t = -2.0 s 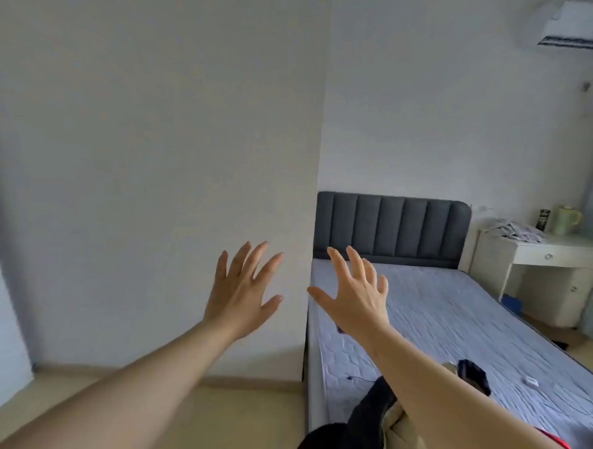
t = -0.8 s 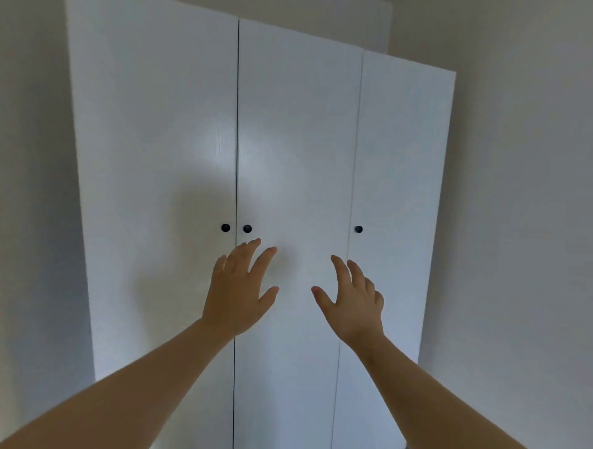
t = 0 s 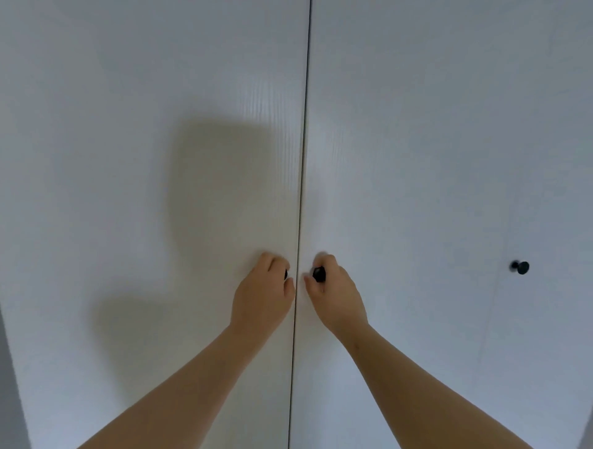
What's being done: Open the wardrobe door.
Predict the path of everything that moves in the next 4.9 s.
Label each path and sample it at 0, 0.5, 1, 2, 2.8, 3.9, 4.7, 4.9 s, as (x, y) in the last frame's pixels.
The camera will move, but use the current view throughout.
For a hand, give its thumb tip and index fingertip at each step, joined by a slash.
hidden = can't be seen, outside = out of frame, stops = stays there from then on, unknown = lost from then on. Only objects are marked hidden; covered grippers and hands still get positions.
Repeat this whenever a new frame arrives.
white wardrobe door with black knob: (153, 241) outside hidden hidden hidden hidden hidden hidden
white wardrobe door with black knob: (403, 241) (440, 253) (580, 304) (425, 282) (425, 282) (526, 340) outside outside
left hand: (287, 271)/(285, 267) (274, 316)/(276, 317) outside unknown
right hand: (307, 273)/(312, 273) (349, 307)/(354, 312) outside unknown

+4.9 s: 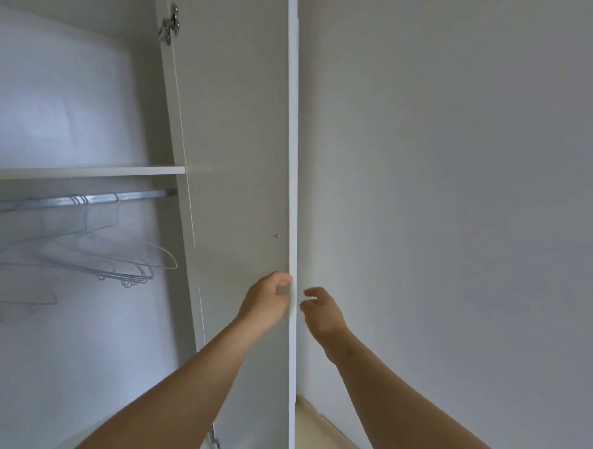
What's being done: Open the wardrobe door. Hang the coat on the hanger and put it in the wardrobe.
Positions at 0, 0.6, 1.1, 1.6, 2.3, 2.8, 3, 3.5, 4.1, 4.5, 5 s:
left hand: (277, 291)/(291, 273) outside unknown
right hand: (306, 303)/(302, 288) outside unknown

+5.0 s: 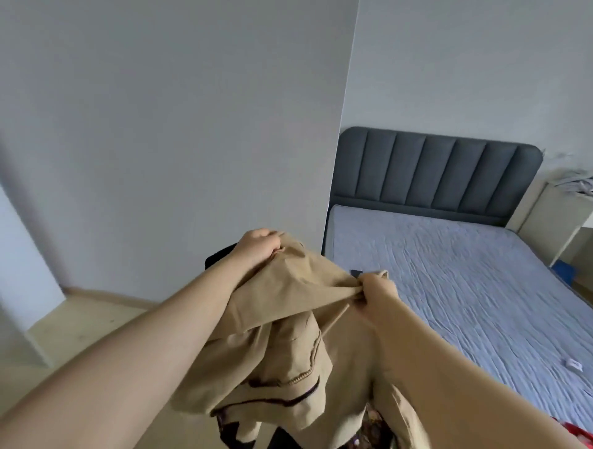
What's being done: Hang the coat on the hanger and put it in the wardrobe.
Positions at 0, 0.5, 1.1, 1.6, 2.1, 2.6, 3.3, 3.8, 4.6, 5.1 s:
tan and black coat: (296, 347) (281, 297) (271, 304) (235, 311) (281, 312) (264, 290) (280, 297) (264, 271) (220, 274) (128, 309)
left hand: (275, 243)/(281, 243) (290, 256)/(252, 193) (255, 158)/(263, 166) (214, 131)/(226, 138) (303, 214)/(250, 148) (235, 137)/(235, 134) (273, 224)/(276, 207) (252, 104)/(256, 109) (171, 190)/(166, 186) (3, 13)/(17, 6)
right hand: (359, 287)/(359, 282) (293, 179)/(291, 171) (316, 236)/(320, 212) (312, 233)/(299, 238) (274, 157)/(267, 154) (280, 233)/(284, 196) (296, 179)/(282, 173) (282, 206)/(281, 200) (270, 111)/(285, 106) (93, 293)/(130, 184)

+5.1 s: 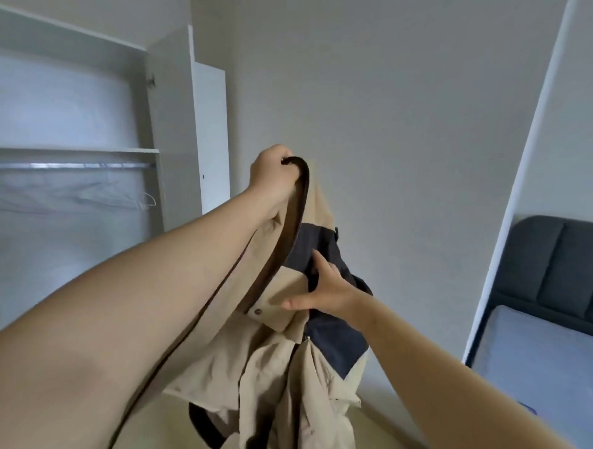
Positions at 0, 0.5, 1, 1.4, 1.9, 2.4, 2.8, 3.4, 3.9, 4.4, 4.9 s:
tan and black coat: (283, 324) (187, 285) (142, 289) (127, 264) (142, 251) (130, 256) (148, 271) (132, 258) (89, 237) (64, 235) (31, 230)
left hand: (286, 170)/(293, 170) (154, 166)/(153, 162) (170, 226)/(175, 212) (139, 165)/(137, 160) (112, 164)/(100, 163) (30, 183)/(68, 201) (135, 223)/(133, 221) (99, 195)/(107, 195) (53, 194)/(45, 198) (24, 200)/(17, 202) outside
right hand: (277, 302)/(307, 246) (230, 207)/(227, 214) (163, 180)/(155, 198) (130, 238)/(152, 218) (182, 207)/(169, 212) (144, 177)/(137, 189) (159, 188)/(143, 199) (149, 226)/(152, 226) (127, 177)/(122, 186) (93, 186)/(86, 190) (47, 201)/(44, 207)

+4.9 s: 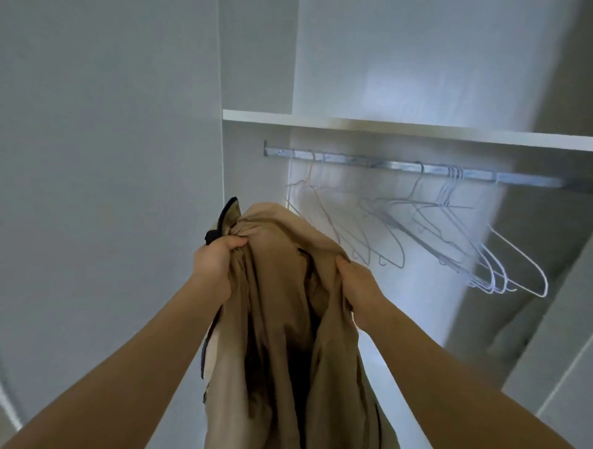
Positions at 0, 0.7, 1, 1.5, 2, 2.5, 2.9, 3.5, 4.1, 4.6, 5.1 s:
tan and black coat: (283, 329) (255, 245) (263, 234) (271, 235) (313, 241) (366, 252) (369, 249) (319, 249) (312, 246) (315, 244) (308, 275)
white wire hanger: (290, 194) (290, 194) (290, 194) (304, 200) (367, 215) (424, 226) (408, 218) (387, 222) (352, 214) (354, 208) (391, 238)
bunch of wire hangers: (435, 231) (435, 231) (435, 231) (435, 231) (419, 203) (449, 215) (446, 228) stops
left hand: (248, 243)/(244, 240) (250, 201)/(246, 205) (254, 195)/(252, 196) (268, 196)/(262, 198) (319, 192)/(316, 192) (368, 195)/(361, 197) (366, 195)/(362, 196) (329, 202)/(324, 201) (314, 200)/(309, 200) (315, 192)/(311, 190) (325, 209)/(318, 209)
right hand: (337, 258)/(327, 270) (316, 205)/(318, 199) (308, 202)/(306, 193) (308, 215)/(300, 206) (372, 224)/(363, 215) (429, 238)/(418, 225) (413, 224)/(416, 215) (393, 226)/(380, 218) (360, 215)/(354, 211) (363, 229)/(372, 236) (392, 273)/(404, 286)

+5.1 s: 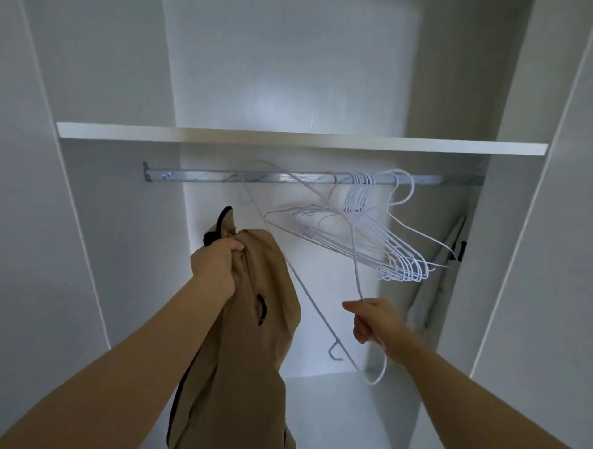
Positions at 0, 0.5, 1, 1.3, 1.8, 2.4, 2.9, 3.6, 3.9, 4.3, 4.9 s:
tan and black coat: (241, 338) outside outside outside outside outside outside outside outside outside outside
white wire hanger: (329, 264) (462, 405) (491, 445) outside outside (425, 434) (430, 348) (400, 326) (310, 331) (241, 400) (348, 319)
left hand: (247, 246)/(237, 245) (275, 321)/(257, 311) (235, 275)/(213, 277) (219, 246)/(200, 252) (311, 266)/(309, 276) (276, 385)/(280, 234) (372, 268)/(338, 279) (313, 214)/(309, 216) (198, 219)/(198, 194) (118, 330)/(80, 332) (272, 294)/(270, 286)
right hand: (340, 306)/(360, 321) (418, 366)/(425, 374) (495, 350)/(497, 376) (524, 365)/(532, 398) (374, 374)/(380, 315) (402, 310)/(432, 342) (522, 300)/(528, 258) outside/(310, 409) (373, 425)/(359, 409) (424, 344)/(444, 374) (346, 407)/(346, 428)

